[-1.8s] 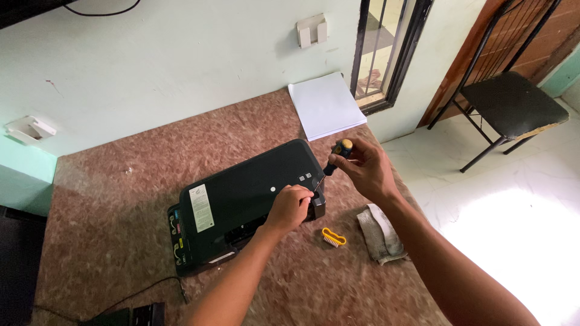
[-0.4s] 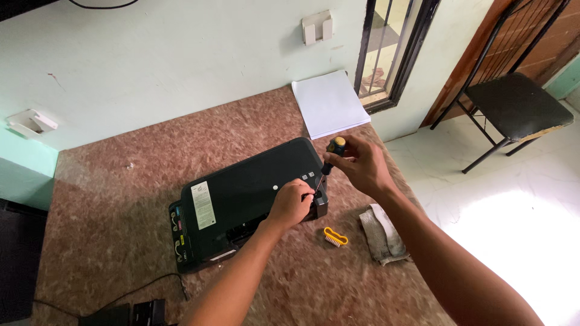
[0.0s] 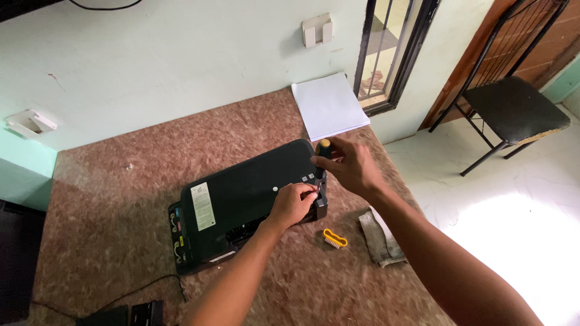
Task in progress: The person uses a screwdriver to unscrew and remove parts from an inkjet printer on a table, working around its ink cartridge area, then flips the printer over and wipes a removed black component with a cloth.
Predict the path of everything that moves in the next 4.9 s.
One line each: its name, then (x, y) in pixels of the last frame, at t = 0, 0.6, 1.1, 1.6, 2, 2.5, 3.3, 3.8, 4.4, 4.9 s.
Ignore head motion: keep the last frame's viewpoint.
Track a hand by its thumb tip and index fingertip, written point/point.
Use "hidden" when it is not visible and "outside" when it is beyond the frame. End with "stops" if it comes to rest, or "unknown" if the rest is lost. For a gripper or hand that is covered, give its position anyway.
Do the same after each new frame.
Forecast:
screwdriver with dark blue and yellow handle: (322, 163) (324, 162) (326, 165) (326, 168) (326, 168) (328, 168) (332, 169) (343, 169) stops
right hand: (316, 161)/(322, 150) (318, 159)/(324, 150) (320, 163)/(326, 145) (321, 169)/(325, 149) (321, 169)/(326, 150) (322, 169)/(326, 151) (330, 168)/(333, 150) (342, 164)/(349, 157) stops

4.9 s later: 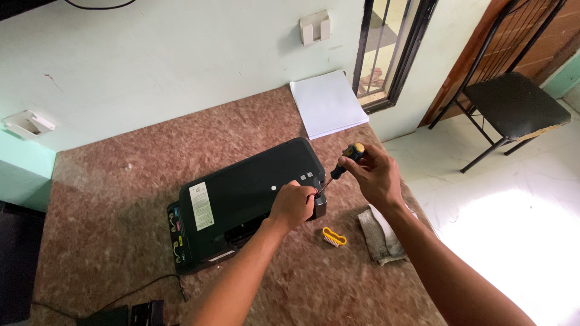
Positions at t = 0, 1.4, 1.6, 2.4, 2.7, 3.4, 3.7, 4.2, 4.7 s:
screwdriver with dark blue and yellow handle: (341, 168) (336, 172) (334, 174) (334, 193) (332, 189) (328, 185) (328, 185) (327, 183) (324, 180)
right hand: (341, 163)/(348, 153) (336, 170)/(342, 154) (334, 171)/(340, 154) (334, 203)/(338, 180) (326, 198)/(338, 178) (324, 195)/(327, 178) (324, 194)/(327, 178) (324, 190)/(328, 174) (319, 187)/(324, 169)

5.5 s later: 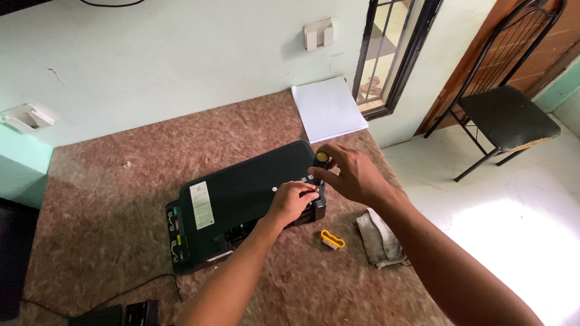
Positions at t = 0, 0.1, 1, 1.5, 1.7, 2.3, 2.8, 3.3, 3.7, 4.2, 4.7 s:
screwdriver with dark blue and yellow handle: (320, 169) (320, 169) (318, 172) (312, 175) stops
right hand: (313, 172)/(319, 162) (313, 172)/(314, 149) (308, 175)/(322, 159) (299, 177)/(311, 155) (309, 175)/(303, 154) (301, 177)/(311, 165) (306, 180)/(320, 162) (306, 178)/(315, 164) (311, 176)/(313, 159) (307, 176)/(312, 162) (302, 175)/(306, 160)

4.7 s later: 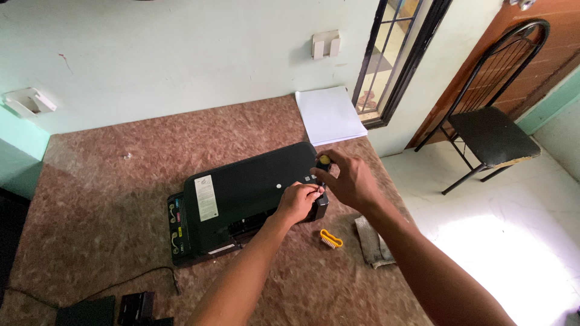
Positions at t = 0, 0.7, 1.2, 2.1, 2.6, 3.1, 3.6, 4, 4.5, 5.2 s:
screwdriver with dark blue and yellow handle: (323, 171) (324, 174) (323, 172) (315, 168) (291, 204) (322, 247) (356, 231) (347, 234) (342, 229) (344, 233)
left hand: (319, 193)/(319, 191) (319, 193)/(320, 191) (317, 193)/(320, 191) (312, 188)/(315, 186) (266, 231)/(268, 227) (277, 249)/(279, 242) (264, 231)/(267, 229) (221, 226)/(224, 221) (200, 211)/(202, 208) (213, 182)/(193, 167)
right hand: (314, 172)/(319, 159) (315, 175)/(313, 154) (317, 175)/(319, 160) (313, 165)/(313, 148) (293, 202)/(301, 193) (338, 254)/(340, 243) (360, 239)/(374, 243) (351, 247)/(363, 238) (329, 256)/(336, 239) (280, 206)/(287, 218)

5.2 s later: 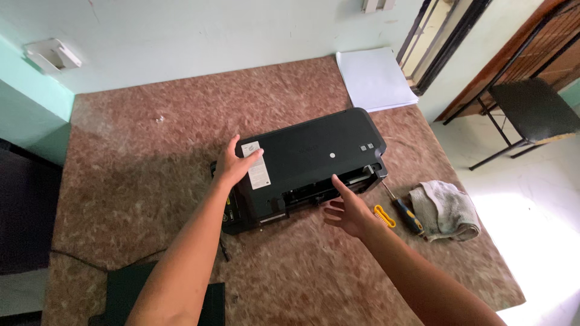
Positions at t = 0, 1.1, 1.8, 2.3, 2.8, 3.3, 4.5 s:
screwdriver with dark blue and yellow handle: (402, 209) (402, 209) (402, 209) (401, 206) (399, 202) (398, 199) (417, 206)
left hand: (261, 152)/(237, 136) (267, 179)/(244, 174) (265, 186)/(263, 191) (285, 196)/(271, 201) (274, 201)/(272, 202) (239, 274)/(230, 285) (276, 241)/(277, 238)
right hand: (336, 179)/(336, 192) (331, 141)/(333, 140) (328, 174)/(327, 185) (338, 163)/(335, 171) (343, 160)/(339, 166) (386, 183)/(385, 184) (409, 209)/(418, 206)

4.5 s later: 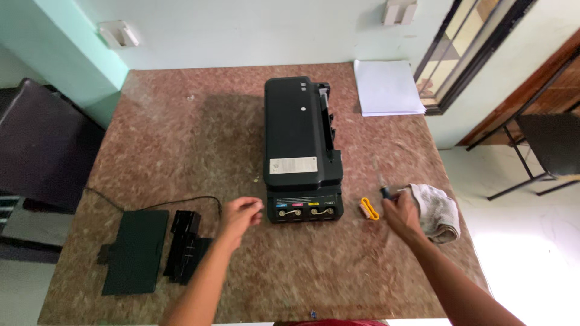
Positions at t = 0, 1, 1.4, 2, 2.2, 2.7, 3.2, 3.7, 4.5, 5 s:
screwdriver with dark blue and yellow handle: (385, 192) (365, 223) (365, 223) (363, 234) (363, 233) (363, 235) (361, 234) (358, 233) stops
left hand: (259, 205)/(260, 203) (328, 185)/(333, 184) (332, 185)/(337, 185) (337, 198)/(340, 198) (340, 199)/(342, 200) (341, 199)/(344, 203) (335, 203)/(335, 202) (327, 208)/(326, 199) stops
right hand: (385, 200)/(395, 199) (359, 231)/(366, 231) (360, 232)/(368, 231) (363, 241)/(367, 247) (362, 240)/(365, 247) (362, 241)/(364, 250) (359, 240)/(361, 248) (357, 238)/(359, 247) stops

